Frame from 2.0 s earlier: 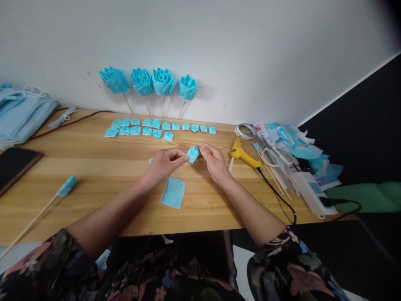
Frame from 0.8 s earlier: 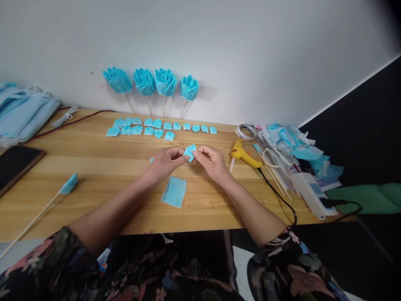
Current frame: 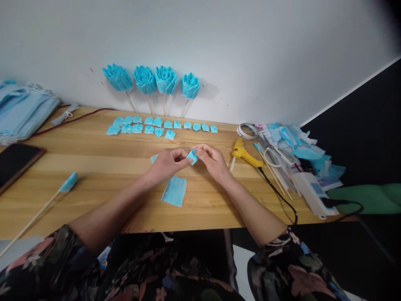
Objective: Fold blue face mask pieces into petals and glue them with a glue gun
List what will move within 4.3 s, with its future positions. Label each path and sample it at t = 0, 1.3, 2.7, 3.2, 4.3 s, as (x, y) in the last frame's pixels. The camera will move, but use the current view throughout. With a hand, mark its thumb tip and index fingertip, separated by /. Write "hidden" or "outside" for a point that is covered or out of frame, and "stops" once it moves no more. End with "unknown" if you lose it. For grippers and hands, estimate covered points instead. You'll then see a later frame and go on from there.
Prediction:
folded blue mask petal: (192, 156) (196, 152) (189, 147) (190, 151) (193, 155)
left hand: (194, 160)/(186, 164) (192, 156)/(187, 160) (190, 151)/(185, 156) (192, 155)/(184, 160) (192, 159)/(186, 163)

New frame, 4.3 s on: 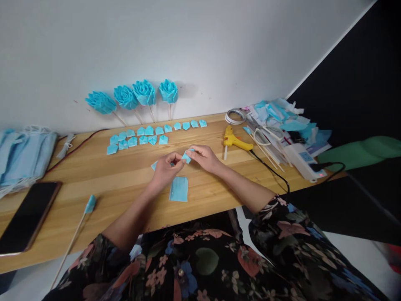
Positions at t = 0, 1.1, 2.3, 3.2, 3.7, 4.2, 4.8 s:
folded blue mask petal: (187, 156) (185, 147) (182, 153) (184, 153) (183, 151) (186, 153) (180, 150)
left hand: (186, 160)/(182, 165) (173, 148)/(176, 157) (179, 153)/(176, 153) (185, 157)/(179, 163) (181, 154)/(176, 163) (185, 157)/(179, 163) (179, 153)/(174, 161)
right hand: (187, 151)/(191, 159) (190, 147)/(191, 152) (185, 157)/(188, 157) (185, 156)/(188, 159) (185, 154)/(190, 158) (186, 157)/(192, 160) (187, 153)/(182, 149)

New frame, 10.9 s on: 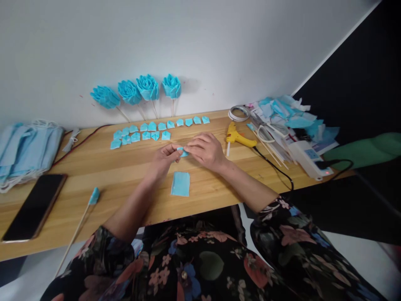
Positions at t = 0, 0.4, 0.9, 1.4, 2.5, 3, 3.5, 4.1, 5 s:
right hand: (189, 150)/(183, 152) (187, 148)/(186, 148) (187, 150)/(190, 152) (191, 145)/(187, 148) (189, 148)/(189, 152) (189, 152)/(183, 141) (189, 153)/(181, 145) (188, 151)/(188, 152) (190, 148)/(190, 152)

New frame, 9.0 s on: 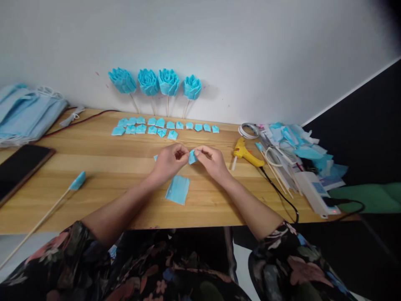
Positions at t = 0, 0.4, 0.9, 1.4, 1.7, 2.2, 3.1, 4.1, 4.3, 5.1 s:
folded blue mask petal: (192, 156) (193, 158) (194, 156) (194, 156) (195, 159) (193, 158) (193, 157) (192, 150) (193, 150) (183, 136)
left hand: (187, 155)/(186, 158) (188, 156)/(186, 159) (190, 148)/(188, 156) (189, 155)/(188, 158) (187, 159)/(187, 161) (189, 156)/(188, 159) (188, 156)/(188, 158) (190, 152)/(187, 156) (190, 153)/(185, 159) (202, 166)/(194, 176)
right hand: (195, 153)/(193, 155) (194, 154)/(193, 156) (197, 151)/(196, 153) (193, 154)/(194, 156) (193, 157)/(194, 160) (195, 153)/(193, 157) (191, 156)/(193, 159) (196, 149)/(197, 156) (196, 149)/(197, 156) (187, 133)/(190, 138)

